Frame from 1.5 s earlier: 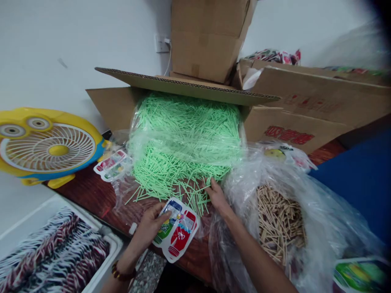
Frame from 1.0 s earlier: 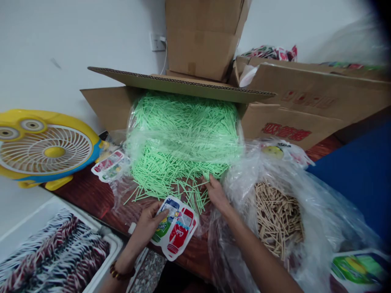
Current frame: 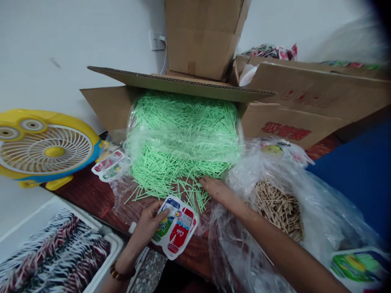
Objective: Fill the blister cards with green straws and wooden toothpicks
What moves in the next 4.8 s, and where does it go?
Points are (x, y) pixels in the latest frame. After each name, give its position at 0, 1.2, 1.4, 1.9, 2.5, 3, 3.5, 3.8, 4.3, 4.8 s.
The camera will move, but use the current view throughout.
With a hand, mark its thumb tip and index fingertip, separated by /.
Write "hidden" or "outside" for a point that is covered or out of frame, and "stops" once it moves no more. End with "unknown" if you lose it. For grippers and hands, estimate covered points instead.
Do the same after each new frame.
green and red soda-print blister card: (173, 227) (176, 234) (181, 230) (192, 242) (200, 249) (208, 251) (208, 240) (215, 238) (223, 228) (231, 232)
bunch of green straws: (200, 181) (206, 181) (201, 192) (200, 202) (226, 197) (223, 206) (207, 209) (213, 210) (218, 213) (225, 217)
left hand: (170, 210)/(169, 210) (171, 210)/(169, 211) (179, 209)/(177, 210) (191, 216)/(188, 223) (194, 218)/(186, 231) (200, 217)/(194, 228) (201, 213)/(202, 215) (208, 212)/(209, 214) (221, 223)/(219, 218) (229, 223)/(225, 226)
right hand: (208, 187)/(202, 187) (203, 178)/(200, 179) (197, 189)/(196, 191) (199, 209)/(201, 211) (225, 192)/(220, 192) (222, 202)/(216, 201) (212, 220)/(206, 194) (219, 222)/(213, 196) (229, 216)/(227, 219) (234, 219)/(234, 221)

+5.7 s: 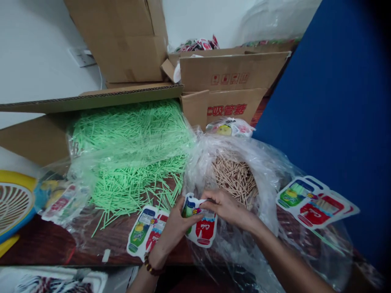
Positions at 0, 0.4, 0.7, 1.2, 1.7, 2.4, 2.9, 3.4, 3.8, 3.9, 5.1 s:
green and red soda-print blister card: (199, 221) (200, 233) (211, 237) (204, 236) (204, 235) (207, 235) (215, 232) (214, 229) (214, 230) (214, 229) (206, 210)
bunch of wooden toothpicks: hidden hidden hidden hidden (239, 184) (241, 185) (238, 187) (232, 194) (235, 196) (233, 195) (213, 203)
left hand: (201, 215)/(196, 202) (203, 223)/(203, 223) (211, 225)/(210, 230) (204, 224)/(203, 227) (205, 224)/(203, 226) (207, 223)/(206, 225) (215, 219)/(215, 219) (214, 217)/(213, 215) (214, 218)/(214, 217) (214, 217)/(214, 215) (208, 210)/(203, 200)
right hand: (203, 205)/(203, 209) (207, 214)/(210, 219) (219, 213)/(222, 219) (229, 194)/(227, 190) (237, 185)/(237, 189) (240, 185)/(237, 185) (243, 181)/(243, 179) (233, 190)/(233, 187) (235, 191)/(235, 188) (233, 192)/(232, 189) (212, 210)/(211, 203)

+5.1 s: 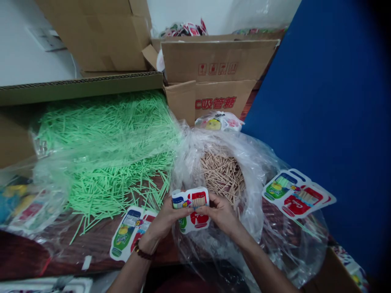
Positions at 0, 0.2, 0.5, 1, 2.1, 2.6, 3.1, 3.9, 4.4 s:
green and red soda-print blister card: (191, 209) (190, 211) (190, 211) (189, 211) (195, 217) (194, 217) (193, 218) (192, 220) (203, 207)
bunch of wooden toothpicks: (199, 202) (196, 203) (197, 202) (197, 201) (203, 212) (202, 211) (201, 211) (201, 213) (218, 202)
single wooden toothpick: hidden hidden hidden hidden (217, 180) (205, 191) hidden hidden hidden
left hand: (194, 209)/(189, 199) (193, 207)/(190, 202) (195, 208)/(192, 203) (195, 206)/(191, 202) (200, 216)/(199, 214) (199, 216)/(197, 215) (198, 214)/(196, 207) (199, 214)/(198, 209) (199, 205)/(199, 196)
right hand: (197, 210)/(196, 201) (199, 210)/(198, 206) (199, 208)/(200, 207) (212, 202)/(212, 202) (218, 183)/(219, 168) (210, 188)/(209, 188) (205, 193)/(203, 201) (202, 199)/(202, 208) (215, 203)/(213, 197)

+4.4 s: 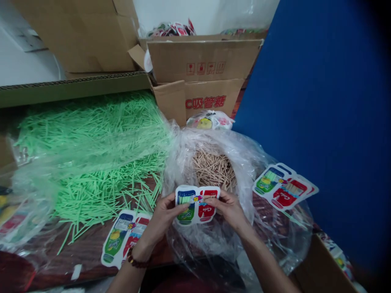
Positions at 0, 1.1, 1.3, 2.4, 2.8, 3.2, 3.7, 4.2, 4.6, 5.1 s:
green and red soda-print blister card: (197, 205) (277, 191) stops
green and red soda-print blister card: (126, 238) (126, 238) (127, 241) (114, 246) (114, 246) (118, 245) (106, 247) (90, 251) (84, 254) (92, 263)
bunch of green straws: hidden hidden hidden hidden hidden (143, 179) (140, 187) (143, 188) (143, 193) (146, 190)
left hand: (190, 204)/(191, 195) (145, 219)/(146, 211) (121, 234)/(114, 229) (120, 236)/(114, 226) (120, 236)/(112, 226) (116, 231)/(115, 225) (105, 231)/(105, 225) (95, 235)/(97, 232) (90, 239)/(94, 234) (101, 235)/(104, 238)

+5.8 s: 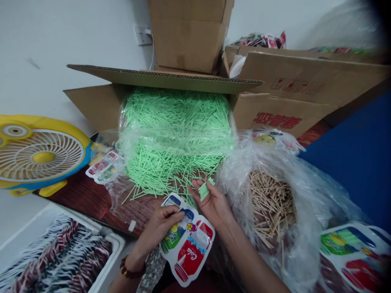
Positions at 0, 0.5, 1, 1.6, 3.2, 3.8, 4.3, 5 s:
green and red soda-print blister card: (186, 244) (201, 256) (203, 257) (203, 260) (199, 257) (195, 252) (204, 236) (218, 211)
bunch of green straws: (205, 189) (204, 194) (204, 196) (205, 199) (216, 194) (216, 205) (210, 204) (208, 209)
left hand: (184, 214)/(181, 224) (200, 231)/(206, 234) (201, 232)/(208, 233) (199, 232)/(206, 237) (196, 220)/(193, 233) (199, 215)/(196, 222) (200, 208)/(200, 208) (204, 202)/(207, 206)
right hand: (206, 181)/(207, 180) (206, 183)/(207, 182) (205, 184)/(206, 184) (203, 187)/(205, 186) (217, 189)/(210, 187) (213, 201)/(206, 196) (214, 201)/(207, 187) (229, 211)/(230, 219)

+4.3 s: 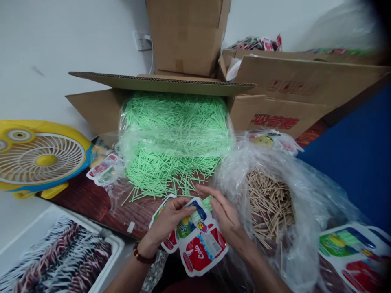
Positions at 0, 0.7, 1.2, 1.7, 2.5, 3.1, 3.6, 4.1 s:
green and red soda-print blister card: (199, 236) (214, 211) (222, 215) (229, 222) (238, 242) (243, 244) (245, 249) (239, 247)
bunch of green straws: (206, 204) (205, 209) (213, 206) (221, 211) hidden hidden hidden hidden
left hand: (197, 209)/(197, 208) (201, 203)/(203, 207) (219, 213)/(218, 206) (232, 221)/(225, 209) (241, 238)/(232, 239) (247, 245)/(238, 247) (249, 244)/(243, 249) (245, 241)/(236, 244)
right hand: (210, 201)/(203, 187) (224, 211)/(226, 220) (236, 207)/(233, 211) (244, 214)/(244, 221) (253, 238)/(255, 246) (259, 239)/(258, 248) (287, 197)/(281, 197) (285, 189)/(277, 185)

